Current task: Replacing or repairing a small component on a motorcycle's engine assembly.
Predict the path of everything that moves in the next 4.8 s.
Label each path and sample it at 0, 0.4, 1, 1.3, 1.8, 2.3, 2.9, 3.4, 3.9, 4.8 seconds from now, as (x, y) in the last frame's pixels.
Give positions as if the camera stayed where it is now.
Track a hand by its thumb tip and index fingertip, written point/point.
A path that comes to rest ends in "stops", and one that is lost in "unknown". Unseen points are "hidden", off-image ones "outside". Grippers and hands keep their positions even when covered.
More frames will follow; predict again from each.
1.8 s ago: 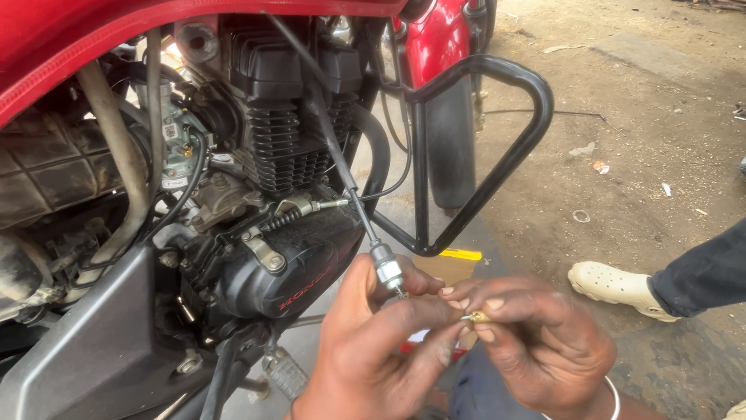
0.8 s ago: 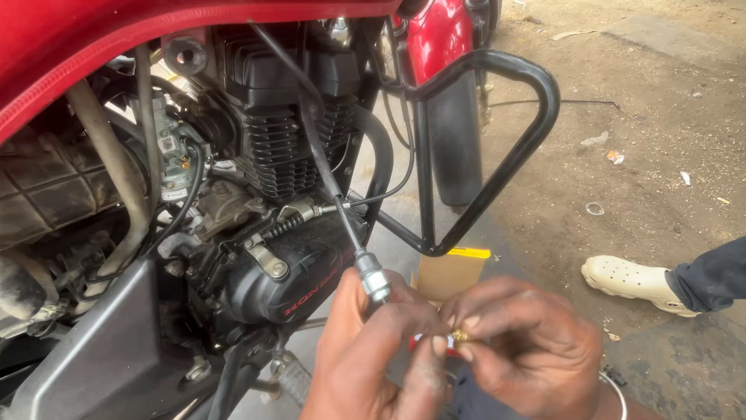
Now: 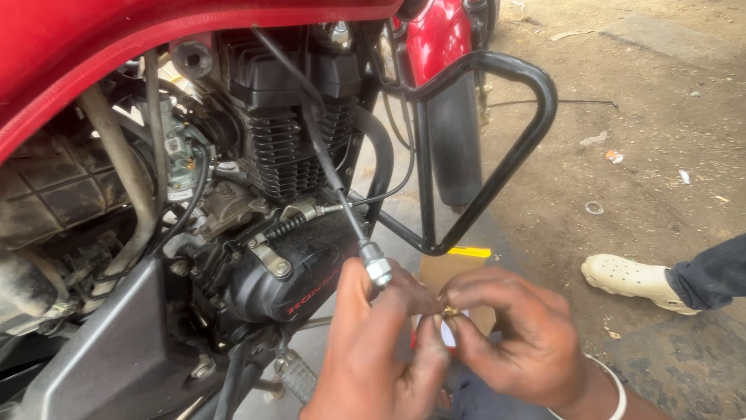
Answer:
black control cable: (333, 178) (343, 183) (337, 197) (340, 203) (345, 200) (343, 207) (332, 207) (337, 200) (334, 197) (319, 204)
small brass plunger with spring: (449, 312) (445, 332) (425, 356) (428, 360) (429, 350) (426, 353) (439, 341) (434, 332) (441, 326) (428, 345)
silver cable nut with black rubber boot: (375, 265) (385, 274) (363, 285) (368, 303) (372, 306) (373, 317) (363, 301) (367, 288) (369, 279) (349, 302)
left hand: (433, 326)/(431, 310) (424, 341)/(414, 319) (401, 349)/(389, 340) (409, 369)/(385, 352) (400, 370)/(395, 348) (390, 389)/(403, 351) (415, 355)/(410, 327) (419, 342)/(402, 335) (422, 333)/(409, 327) (339, 318)/(313, 277)
right hand: (450, 319)/(456, 293) (452, 342)/(449, 347) (422, 366)/(425, 352) (424, 371)/(429, 355) (426, 361)/(420, 337) (420, 347)/(414, 332) (438, 348)/(441, 326) (436, 340)/(436, 324) (450, 344)/(445, 327) (426, 360)/(428, 341)

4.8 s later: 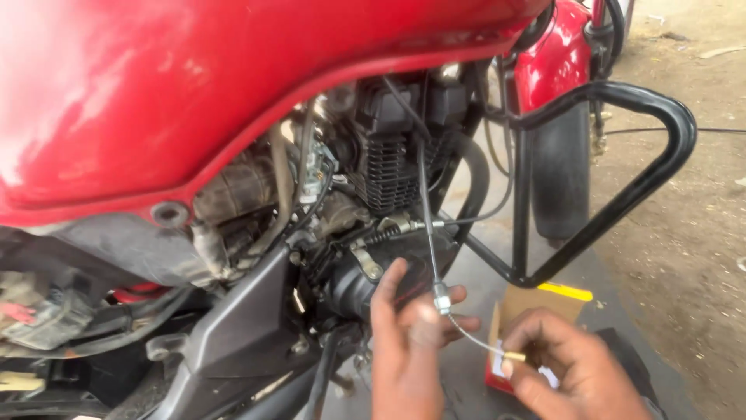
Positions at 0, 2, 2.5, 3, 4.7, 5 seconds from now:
black control cable: (425, 210) hidden (538, 287) (543, 266) (529, 253) (523, 245)
small brass plunger with spring: (514, 356) hidden outside (603, 406) hidden hidden
silver cable nut with black rubber boot: (442, 300) hidden (545, 352) (563, 336) hidden hidden
right hand: (511, 370)/(514, 352) (373, 344)/(349, 336) outside/(576, 365) (612, 414)/(625, 388) (584, 288)/(582, 282) (603, 335)/(602, 326)

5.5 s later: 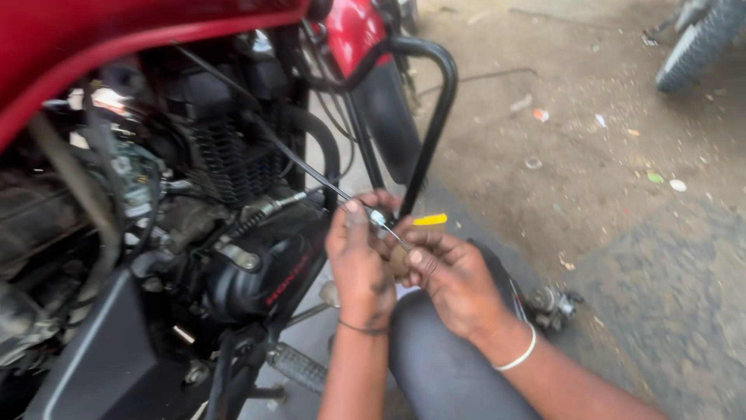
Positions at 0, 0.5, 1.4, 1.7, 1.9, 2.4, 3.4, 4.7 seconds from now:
black control cable: (297, 161) (294, 144) (302, 141) (304, 147) (305, 148) (309, 163) (283, 161) (264, 190)
small brass plunger with spring: (409, 249) (420, 237) (425, 244) (426, 243) (425, 246) (409, 256) (373, 281) (336, 305)
silver cable nut with black rubber boot: (375, 217) (380, 204) (392, 205) (390, 212) (390, 212) (374, 217) (339, 227) (308, 259)
left hand: (352, 201)/(375, 201) (362, 189)/(380, 192) (382, 190)/(388, 186) (380, 193)/(389, 193) (380, 191)/(393, 198) (373, 200)/(387, 208) (326, 200)/(345, 208) (290, 237)/(316, 232)
right hand: (416, 254)/(409, 242) (432, 242)/(426, 236) (431, 254)/(439, 238) (435, 253)/(439, 240) (432, 254)/(430, 241) (417, 269)/(403, 260) (396, 318)/(379, 291) (338, 312)/(329, 316)

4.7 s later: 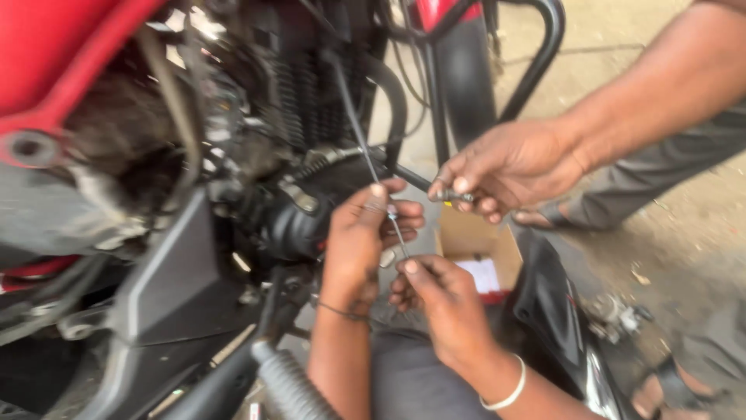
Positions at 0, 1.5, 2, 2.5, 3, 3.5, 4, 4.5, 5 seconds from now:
black control cable: (359, 138) (361, 150) (360, 154) (363, 148) (364, 143) (362, 149) (361, 154) (394, 137) (361, 129)
small brass plunger with spring: (407, 261) (392, 298) (395, 295) (428, 267) (463, 238) hidden hidden hidden hidden
silver cable nut with black rubber boot: (390, 211) (382, 231) (385, 228) (386, 217) (396, 220) (389, 227) (385, 230) (427, 232) (383, 202)
left hand: (379, 186)/(401, 187) (371, 216)/(386, 212) (378, 213)/(392, 208) (420, 243)/(420, 223) (446, 236)/(445, 232) (431, 237)/(438, 235) (401, 261)/(424, 269) (354, 266)/(383, 281) (366, 174)/(401, 207)
right hand: (409, 268)/(399, 270) (404, 281)/(391, 258) (404, 294)/(387, 285) (429, 271)/(413, 268) (460, 241)/(454, 233) (480, 226)/(469, 215) (380, 201)/(368, 229) (411, 196)/(421, 230) (481, 314)/(471, 331)

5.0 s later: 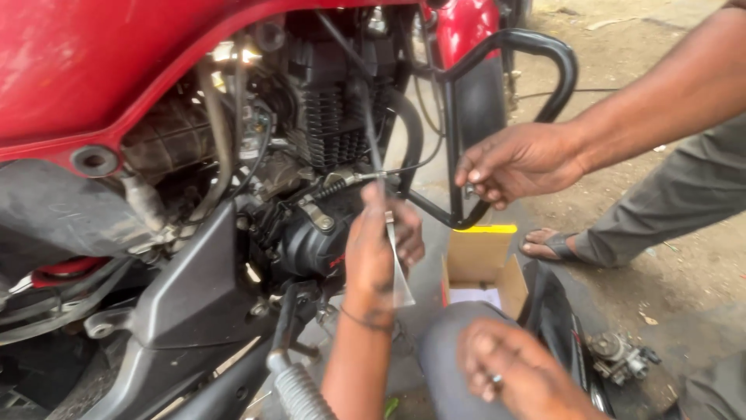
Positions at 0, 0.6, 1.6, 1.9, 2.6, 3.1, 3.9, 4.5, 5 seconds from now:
silver cable nut with black rubber boot: (389, 219) (382, 295) hidden hidden hidden hidden (383, 276) (378, 278) (362, 277)
left hand: (375, 191)/(406, 225) (364, 264)/(393, 272) (408, 264)/(423, 282) (418, 267)/(430, 289) (386, 222)/(401, 240) (373, 210)/(394, 222) (379, 244)/(396, 242) (373, 245)/(388, 242) (355, 242)/(368, 239)
right hand: (476, 339)/(466, 355) (397, 339)/(385, 313) (428, 308)/(426, 280) (441, 285)/(409, 244) (415, 304)/(400, 282) (457, 385)/(444, 365) (459, 380)/(451, 361) stops

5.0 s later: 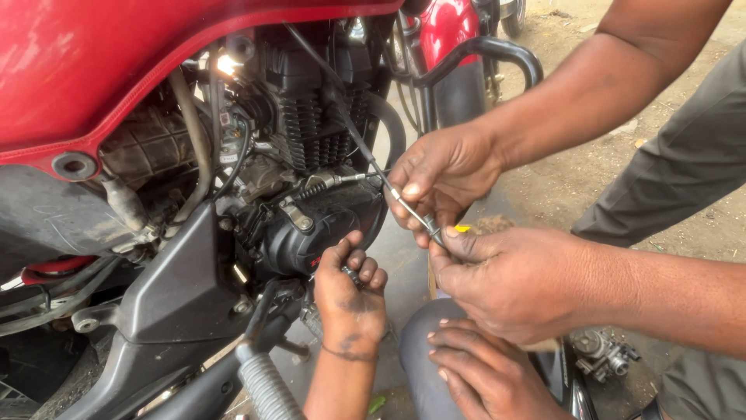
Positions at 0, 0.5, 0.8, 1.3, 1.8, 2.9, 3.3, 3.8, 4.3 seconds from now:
black control cable: (359, 140) (359, 140) (359, 140) (359, 140) (359, 140) (343, 170) (337, 168) (340, 173) (341, 174)
silver cable nut with black rubber boot: (351, 275) (346, 265) (352, 260) (364, 251) (355, 301) (477, 387) (455, 288) (432, 264) (425, 267)
curved metal cable elbow: hidden hidden hidden hidden hidden (381, 244) (359, 238) (357, 244) (358, 247)
left hand: (344, 242)/(357, 238) (336, 235)/(351, 227) (351, 215)/(374, 215) (356, 214)/(376, 216) (349, 273)/(358, 252) (401, 247)/(406, 248) (360, 244)/(383, 259) (365, 248)/(381, 265) (369, 251)/(383, 263)
right hand: (445, 372)/(437, 354) (445, 379)/(441, 368) (464, 364)/(455, 344) (472, 358)/(460, 329) (357, 330)/(351, 280) (474, 393)/(467, 380) (468, 294)/(468, 282) (430, 280)/(423, 255) (423, 279)/(417, 254)

